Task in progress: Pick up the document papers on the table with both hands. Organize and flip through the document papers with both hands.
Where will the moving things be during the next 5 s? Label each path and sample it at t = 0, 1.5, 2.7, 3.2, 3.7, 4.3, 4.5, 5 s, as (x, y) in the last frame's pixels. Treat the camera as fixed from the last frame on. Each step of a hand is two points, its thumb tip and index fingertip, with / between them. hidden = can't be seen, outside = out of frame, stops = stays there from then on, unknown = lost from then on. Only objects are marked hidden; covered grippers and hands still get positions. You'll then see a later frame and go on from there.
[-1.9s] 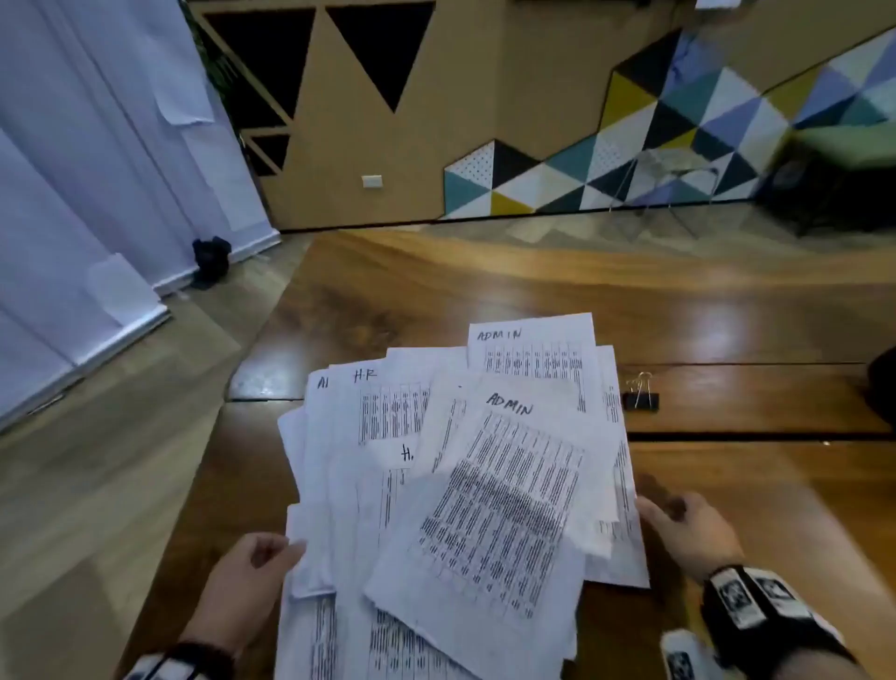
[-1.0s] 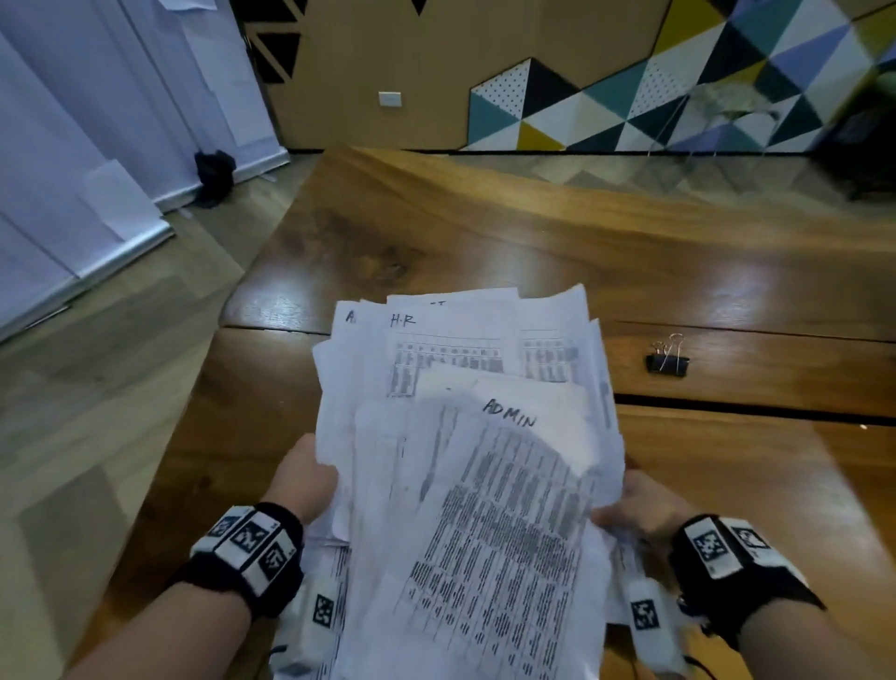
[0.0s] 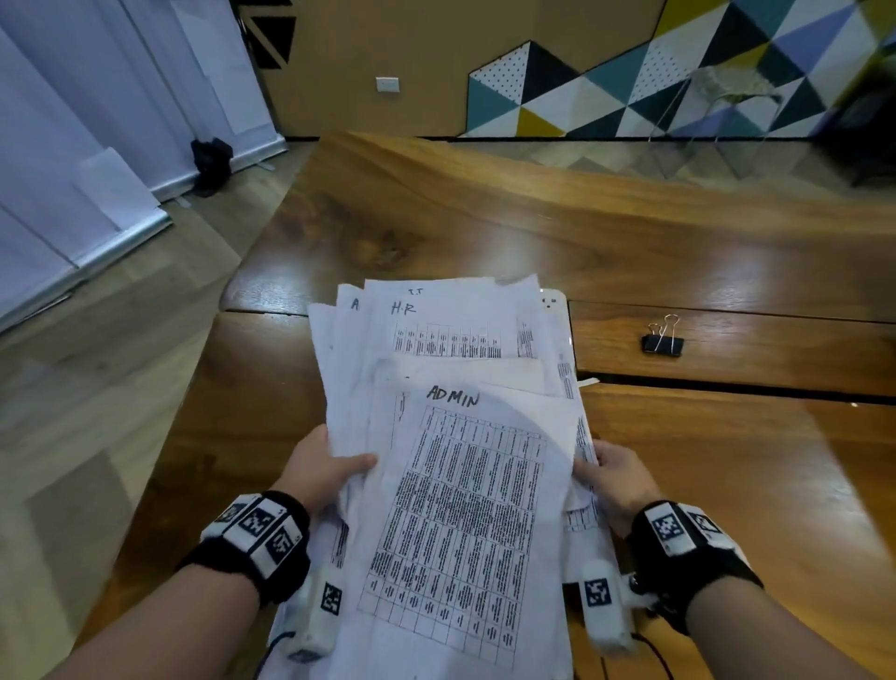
stack of white printed document papers: (448, 480) (449, 449) (519, 301) (513, 307) (491, 366) (495, 315) (491, 312) (490, 320)
left hand: (376, 460)/(360, 442) (390, 440)/(386, 425) (449, 363)/(433, 340) (439, 360)/(420, 312) (436, 371)/(416, 323) (440, 334)/(416, 309) (438, 335)/(416, 314) (432, 346)/(417, 308)
right hand: (562, 463)/(558, 462) (513, 428)/(511, 415) (597, 406)/(624, 346) (602, 416)/(612, 336) (645, 408)/(619, 393) (703, 297)/(710, 290) (708, 316)/(682, 335) (808, 80)/(759, 68)

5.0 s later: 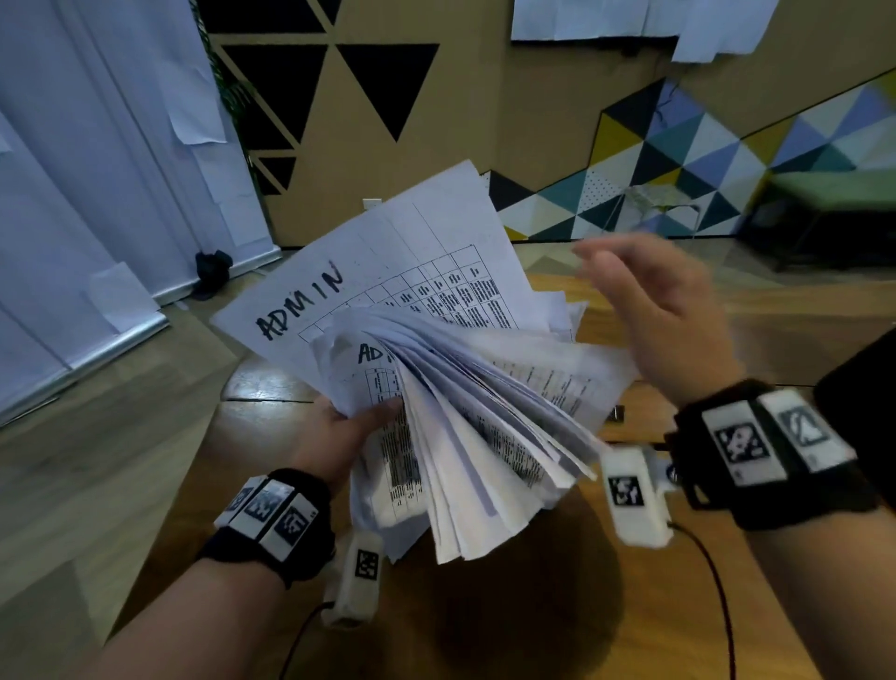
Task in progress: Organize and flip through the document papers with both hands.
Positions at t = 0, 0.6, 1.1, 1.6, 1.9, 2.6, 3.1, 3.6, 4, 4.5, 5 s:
stack of white printed document papers: (448, 393) (467, 397) (458, 404) (467, 418) (474, 404) (465, 408) (455, 422) (457, 413) (469, 424) (464, 434) (462, 432)
left hand: (404, 412)/(393, 386) (408, 414)/(398, 385) (396, 394)/(390, 381) (403, 433)/(401, 393) (409, 431)/(405, 382) (418, 328)/(389, 266) (328, 339)/(332, 348) (398, 396)/(381, 370) (419, 431)/(409, 393) (410, 418)/(402, 390) (396, 409)/(397, 385)
right hand: (588, 252)/(568, 244) (586, 315)/(589, 318) (559, 589)/(586, 425) (533, 429)/(540, 374) (553, 419)/(549, 375) (524, 423)/(531, 376) (512, 432)/(517, 396) (527, 417)/(534, 378) (540, 415)/(549, 368) (589, 355)/(599, 355) (576, 398)/(595, 346)

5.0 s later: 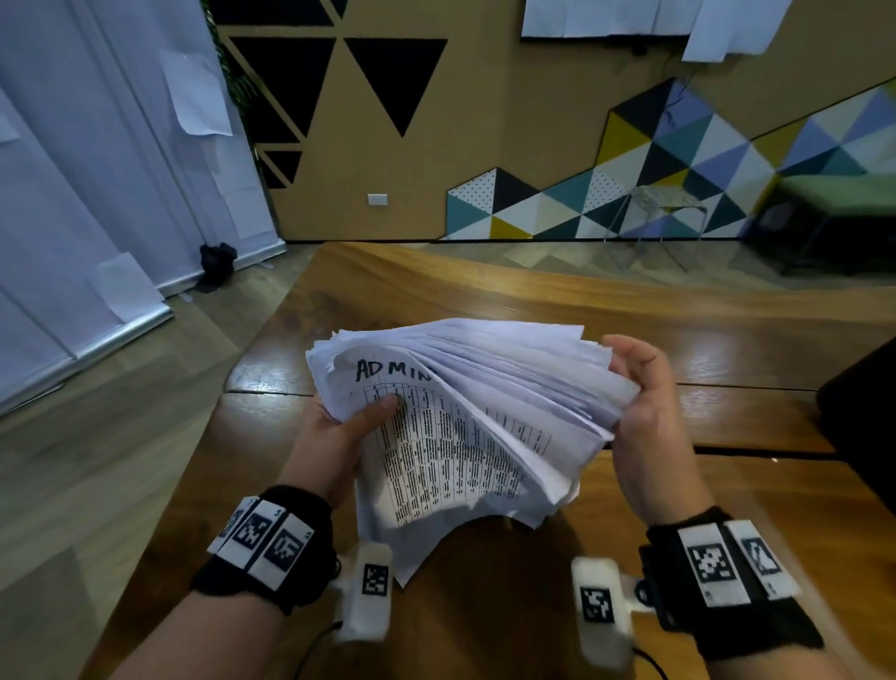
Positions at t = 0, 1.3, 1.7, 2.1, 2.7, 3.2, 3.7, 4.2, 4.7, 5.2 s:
stack of white printed document papers: (462, 428) (448, 446) (428, 419) (437, 385) (443, 448) (444, 452) (444, 454) (444, 456) (444, 450) (447, 445)
left hand: (397, 403)/(399, 380) (405, 405)/(411, 371) (324, 412)/(318, 384) (337, 405)/(326, 393) (352, 477)/(345, 445) (352, 451)/(350, 436) (316, 410)/(334, 437) (327, 414)/(335, 428) (351, 451)/(339, 434) (347, 471)/(342, 432)
right hand: (577, 396)/(598, 344) (500, 396)/(517, 410) (559, 407)/(609, 348) (537, 424)/(545, 387) (545, 455)/(575, 420) (572, 434)/(583, 434) (580, 419)/(585, 441) (580, 413)/(585, 405) (553, 455)/(554, 421) (559, 468)/(563, 421)

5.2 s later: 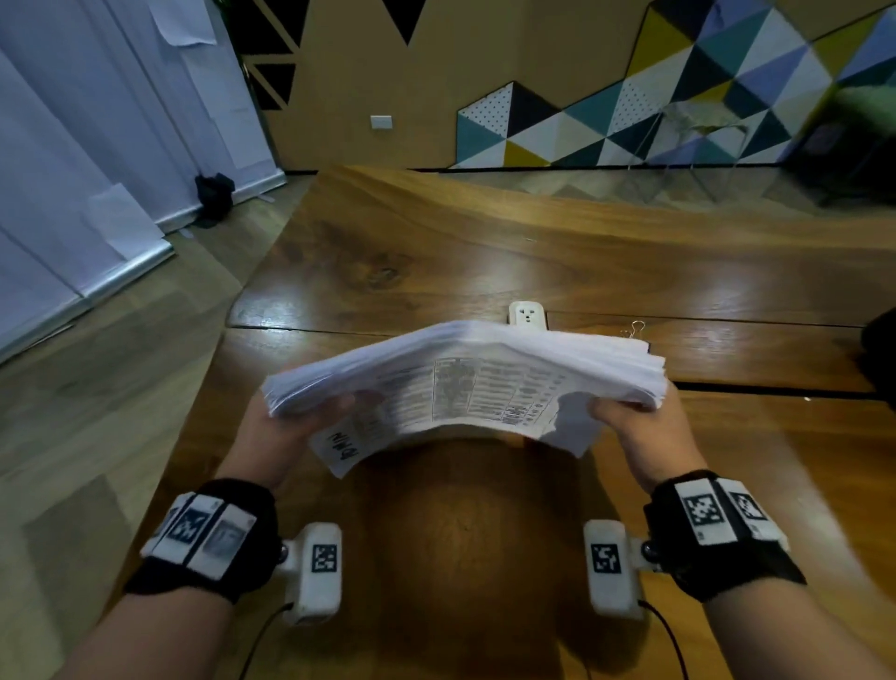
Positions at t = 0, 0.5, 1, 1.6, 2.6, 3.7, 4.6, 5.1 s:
stack of white printed document papers: (462, 381) (456, 397) (463, 388) (463, 389) (460, 405) (480, 370) stops
left hand: (354, 408)/(348, 367) (362, 406)/(360, 379) (360, 403)/(358, 375) (380, 408)/(368, 382) (386, 422)/(378, 396) (415, 322)/(395, 279) (384, 320)/(368, 318) (361, 315)/(384, 288)
right hand: (582, 406)/(590, 356) (566, 403)/(574, 377) (581, 390)/(593, 359) (553, 421)/(565, 382) (455, 377)/(464, 367) (554, 331)/(562, 292) (565, 331)/(580, 295) (570, 338)/(583, 329)

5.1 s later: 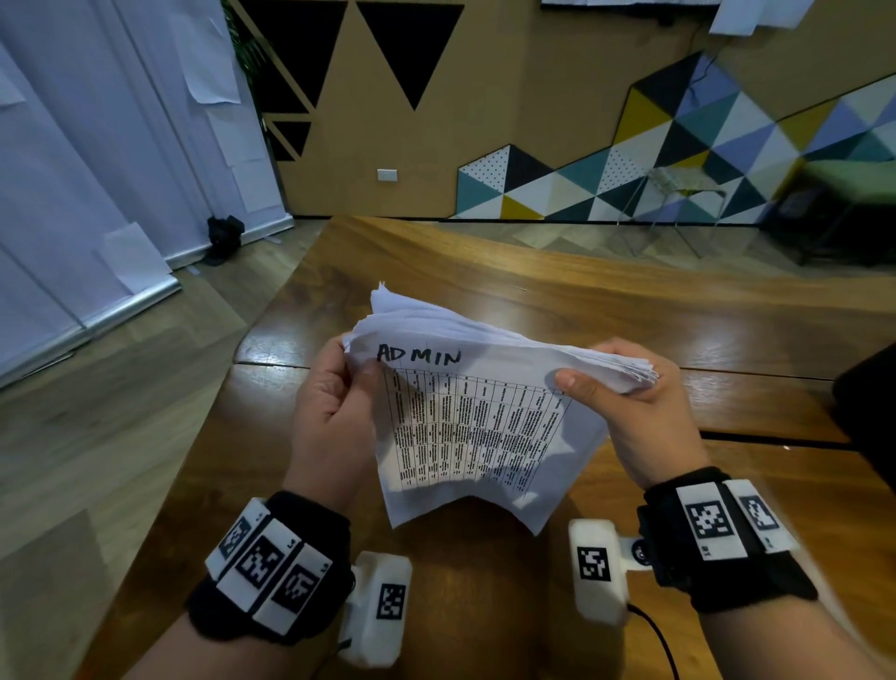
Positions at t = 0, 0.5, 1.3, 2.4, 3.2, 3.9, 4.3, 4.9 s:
stack of white printed document papers: (476, 414) (481, 405) (484, 402) (488, 399) (489, 411) (479, 424) (473, 425) (480, 431)
left hand: (372, 357)/(394, 334) (413, 341)/(414, 337) (364, 341)/(368, 341) (407, 329)/(420, 318) (388, 289)/(398, 308) (434, 367)/(430, 324) (380, 356)/(352, 346) (366, 355)/(362, 358)
right hand: (556, 382)/(568, 375) (550, 381)/(562, 364) (562, 382)/(571, 345) (558, 368)/(576, 356) (587, 323)/(580, 349) (568, 357)/(581, 348) (556, 374)/(567, 352) (563, 391)/(578, 366)

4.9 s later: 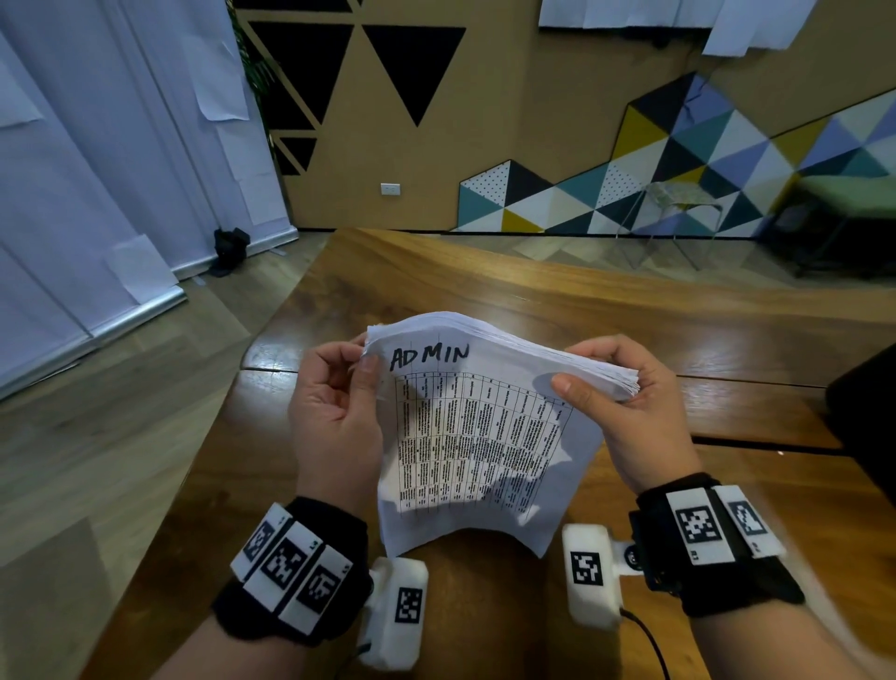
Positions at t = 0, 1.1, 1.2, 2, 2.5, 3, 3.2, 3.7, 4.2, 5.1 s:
stack of white printed document papers: (479, 426) (474, 420) (453, 433) (455, 383) (458, 429) (458, 433) (454, 453) (453, 459) (451, 458) (448, 468)
left hand: (372, 355)/(369, 358) (410, 357)/(411, 311) (425, 374)/(446, 320) (343, 382)/(350, 387) (370, 460)/(368, 441) (368, 470)/(362, 447) (376, 487)/(360, 460) (334, 428)/(355, 443) (365, 437)/(366, 408) (359, 439)/(381, 417)
right hand: (557, 388)/(571, 366) (513, 389)/(512, 403) (483, 386)/(487, 400) (561, 405)/(563, 395) (544, 471)/(556, 438) (545, 481)/(560, 455) (545, 493)/(560, 445) (572, 424)/(587, 452) (535, 446)/(554, 406) (423, 425)/(462, 427)

